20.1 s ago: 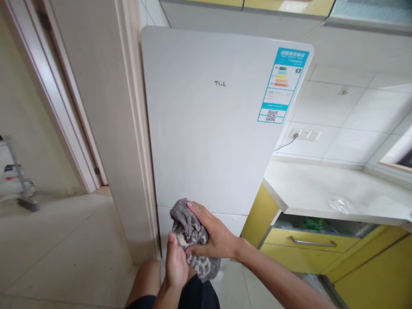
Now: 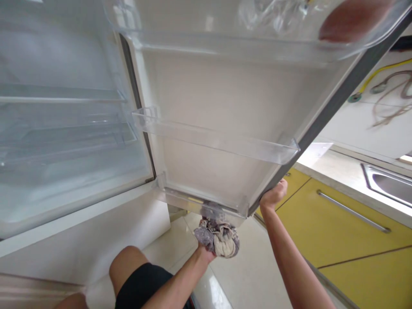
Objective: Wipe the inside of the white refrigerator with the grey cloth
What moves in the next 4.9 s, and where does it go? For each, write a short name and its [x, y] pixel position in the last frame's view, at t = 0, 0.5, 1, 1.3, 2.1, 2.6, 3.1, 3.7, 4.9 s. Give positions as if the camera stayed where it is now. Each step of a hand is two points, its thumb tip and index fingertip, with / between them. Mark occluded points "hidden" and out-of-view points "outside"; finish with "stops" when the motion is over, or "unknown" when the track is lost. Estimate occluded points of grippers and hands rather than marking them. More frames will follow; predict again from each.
grey patterned cloth: hidden hidden [261, 245] [221, 251] [176, 202] [214, 221] [168, 164] [203, 201] [193, 179]
white refrigerator door: [229, 99] [221, 100] [215, 102] [221, 104] [226, 103] [225, 105] [227, 106] [221, 99] [223, 109]

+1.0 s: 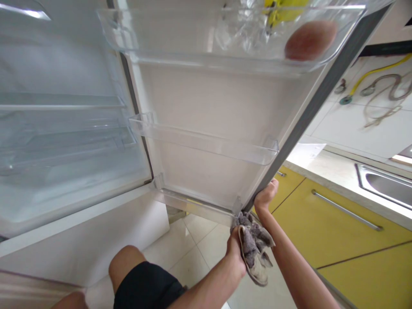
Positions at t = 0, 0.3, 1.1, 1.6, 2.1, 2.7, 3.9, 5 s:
grey patterned cloth: [253, 243] [214, 248] [171, 202] [206, 219] [165, 166] [199, 201] [188, 179] [235, 195]
white refrigerator door: [209, 107] [215, 109] [219, 107] [218, 110] [220, 111] [214, 104] [216, 114] [225, 111]
left hand: [242, 225]/[254, 227] [206, 233]/[211, 232] [176, 201]/[159, 195] [209, 220]/[202, 201] [163, 175]/[170, 164] [193, 206]/[200, 201] [182, 179]/[173, 173] [238, 200]/[238, 184]

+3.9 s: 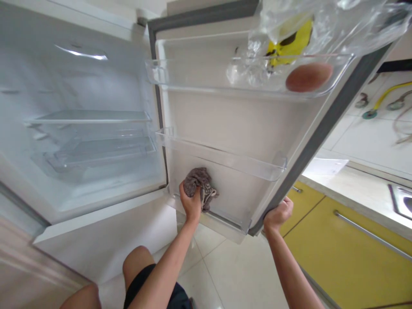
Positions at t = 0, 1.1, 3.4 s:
grey patterned cloth: [200, 186] [245, 206] [135, 199]
white refrigerator door: [229, 127] [237, 125] [225, 138]
left hand: [195, 186]/[186, 179] [247, 211]/[248, 195] [132, 195]/[121, 196]
right hand: [283, 201]/[279, 199] [280, 196]/[278, 196] [135, 269]/[114, 242]

